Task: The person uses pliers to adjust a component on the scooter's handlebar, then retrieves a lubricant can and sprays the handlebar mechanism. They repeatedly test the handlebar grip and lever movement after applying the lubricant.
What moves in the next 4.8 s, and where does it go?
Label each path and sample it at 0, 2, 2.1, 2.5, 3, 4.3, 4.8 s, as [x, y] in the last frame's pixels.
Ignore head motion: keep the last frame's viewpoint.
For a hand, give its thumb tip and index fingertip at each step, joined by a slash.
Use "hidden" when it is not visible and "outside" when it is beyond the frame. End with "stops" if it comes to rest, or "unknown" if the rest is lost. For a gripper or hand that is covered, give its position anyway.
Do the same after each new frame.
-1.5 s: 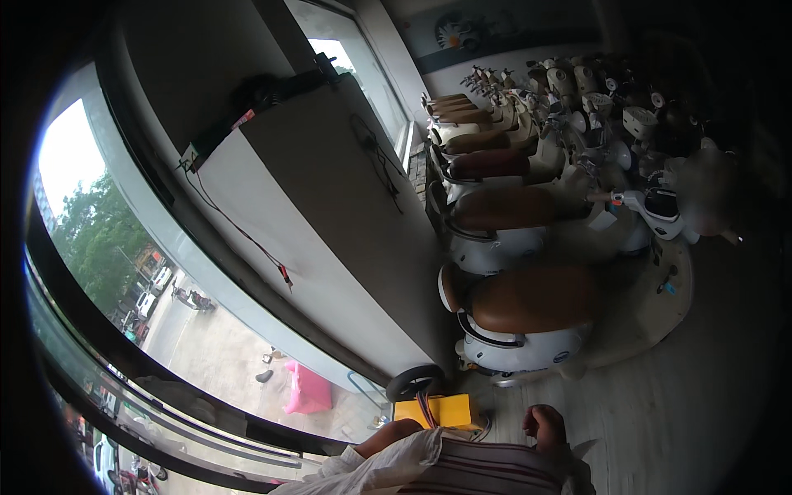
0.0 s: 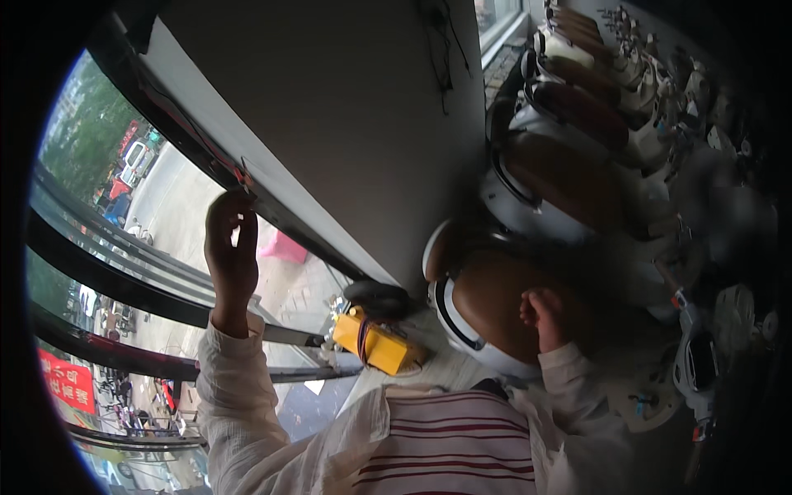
blue SM-40 lubricant spray can: hidden hidden hidden outside outside outside [196, 479]
right hand: [533, 293]/[526, 296] outside outside outside outside [276, 459]/[268, 450] [230, 436]/[228, 432]

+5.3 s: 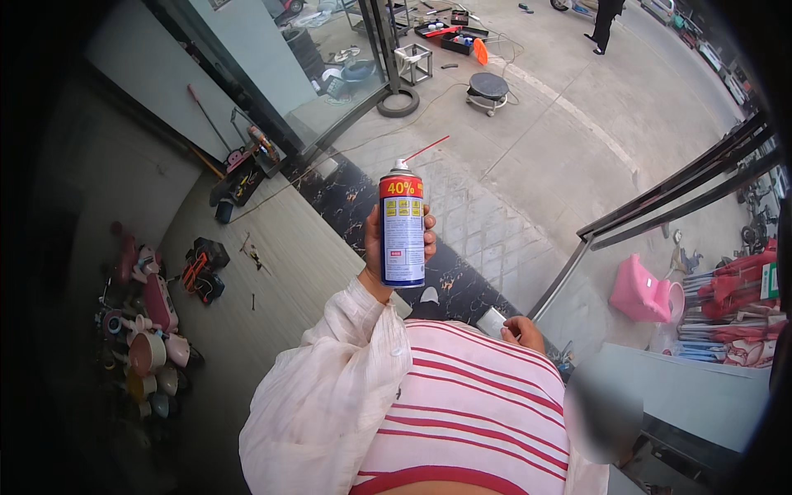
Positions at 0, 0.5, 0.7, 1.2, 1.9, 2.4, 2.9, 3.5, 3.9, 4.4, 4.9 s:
blue SM-40 lubricant spray can: [402, 228] [467, 87] [489, 56] [536, 30] [595, 24] [608, 16] outside outside outside stops
left hand: [372, 207]/[426, 209] [446, 66]/[487, 81] [473, 38]/[500, 53] [525, 18]/[545, 26] [590, 16]/[598, 24] [604, 10]/[610, 15] outside outside outside outside outside
right hand: [502, 332]/[508, 326] [544, 222]/[546, 223] [562, 173]/[563, 173] [592, 126]/[592, 129] [613, 52]/[610, 55] [606, 19]/[609, 24] outside/[592, 2] outside outside outside outside

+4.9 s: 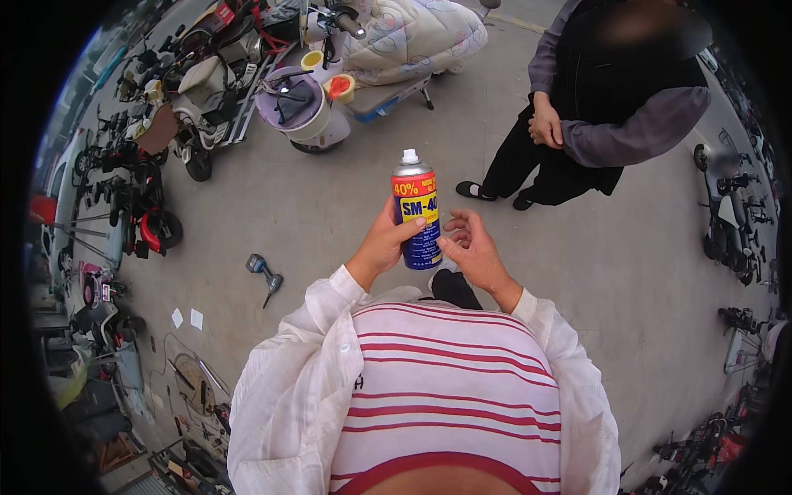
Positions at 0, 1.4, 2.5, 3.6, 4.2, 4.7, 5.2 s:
blue SM-40 lubricant spray can: [417, 214] [401, 6] outside stops
left hand: [423, 218]/[419, 192] [349, 24]/[330, 25] [348, 29]/[326, 30] [348, 23]/[344, 19] stops
right hand: [437, 247]/[455, 212] [399, 10]/outside [384, 7]/outside [387, 8]/outside stops

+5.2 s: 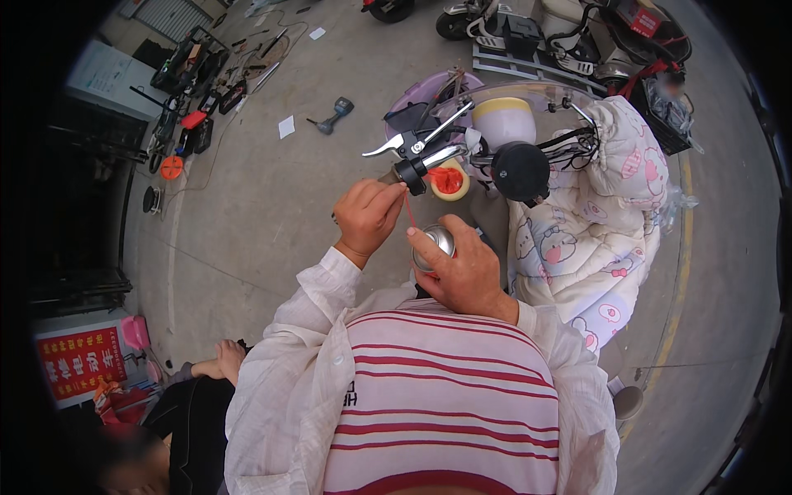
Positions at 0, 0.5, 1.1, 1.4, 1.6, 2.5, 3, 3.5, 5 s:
blue SM-40 lubricant spray can: [433, 247] [435, 251] [452, 274] [447, 282] [436, 295] [349, 292] [399, 296] [418, 281] [398, 313]
scooter handlebar with brown grip: [379, 186] [378, 187] [367, 199] [367, 199] [367, 199] [367, 199] [382, 188] [381, 184] [372, 195]
left hand: [401, 193]/[402, 187] [401, 194]/[402, 186] [329, 231]/[319, 216] [343, 230]/[324, 213] [352, 227]/[332, 210] [331, 253]/[329, 241] [384, 211]/[374, 181] [375, 199]/[368, 182] [369, 217]/[361, 190]
right hand: [423, 268]/[412, 234] [427, 267]/[421, 233] [439, 275]/[449, 243] [447, 272]/[461, 237] [451, 274]/[467, 240] [425, 272]/[449, 248] [403, 269]/[430, 252] [396, 261]/[426, 253] [414, 299]/[441, 266]

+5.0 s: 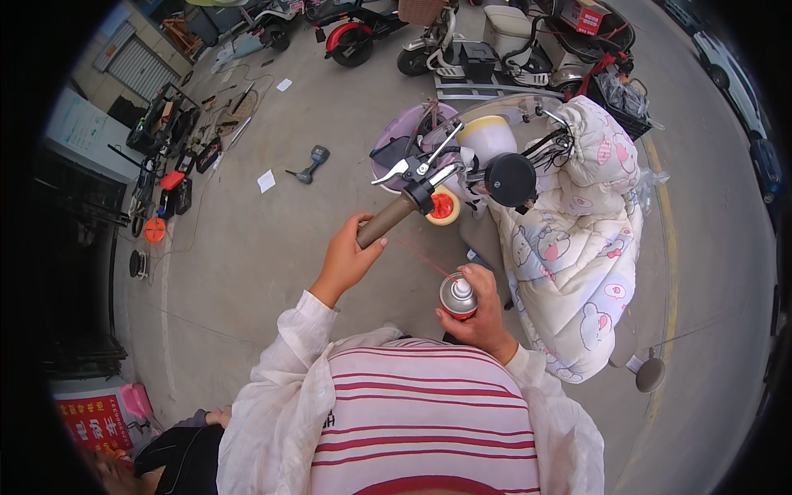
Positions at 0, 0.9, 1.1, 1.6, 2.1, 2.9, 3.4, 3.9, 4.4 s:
blue SM-40 lubricant spray can: [458, 298] [281, 324] [282, 280] [286, 228] stops
dark grey cloth with blue trim: [392, 153] [392, 153] [392, 153] [392, 153] [392, 153] [392, 153] [392, 153] [392, 153] [405, 164]
scooter handlebar with brown grip: [385, 220] [381, 221] [381, 221] [381, 221] [381, 221] [381, 221] [381, 221] [403, 225] [402, 275]
left hand: [382, 243]/[370, 219] [295, 334]/[277, 309] [279, 310]/[267, 290] [260, 298]/[258, 292] [254, 302]/[254, 298] [254, 229]/[259, 229] [291, 215]/[304, 222] [385, 226]/[396, 237] [384, 167]/[381, 160]
right hand: [441, 310]/[465, 270] [275, 338]/[265, 303] [277, 293]/[280, 266] [285, 233]/[285, 219] [285, 227]/[285, 217] [337, 309]/[346, 316] [385, 294]/[386, 291] [415, 260]/[409, 258] [418, 291]/[412, 292]

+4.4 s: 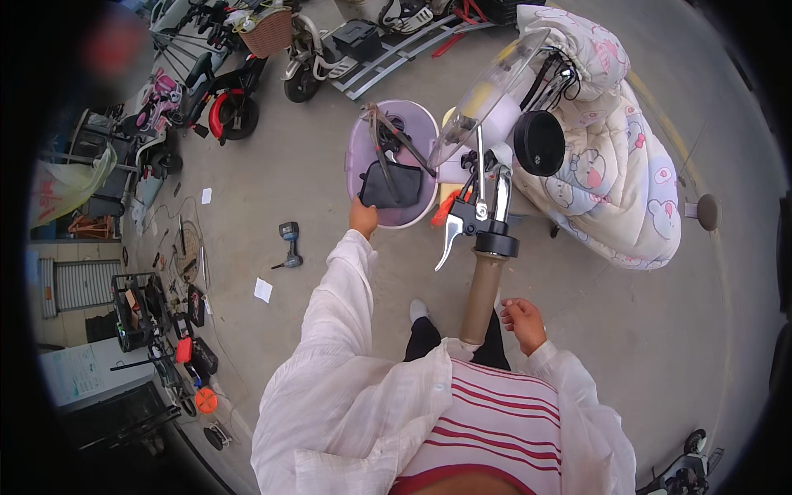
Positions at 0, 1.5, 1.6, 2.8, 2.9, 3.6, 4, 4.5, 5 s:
dark grey cloth with blue trim: [390, 186] [541, 268] [529, 264] [479, 252] [495, 258] [453, 273] [378, 216] [387, 175] [387, 175]
scooter handlebar with brown grip: [481, 298] [479, 267] [479, 271] [469, 285] [475, 281] [479, 294] [479, 294] [479, 294] [480, 285]
left hand: [373, 203]/[364, 198] [466, 328]/[473, 309] [467, 328]/[474, 310] [471, 326]/[473, 316] [473, 323]/[475, 313] [424, 298]/[431, 290] [362, 198]/[363, 189] [425, 244]/[437, 261] [498, 298]/[490, 308]
right hand: [509, 303]/[502, 306] [499, 277]/[502, 263] [498, 270]/[504, 258] [480, 242]/[465, 242] [498, 248]/[478, 245] [483, 281]/[469, 276] [507, 278]/[492, 282] [525, 290]/[503, 291] [498, 260]/[467, 272]

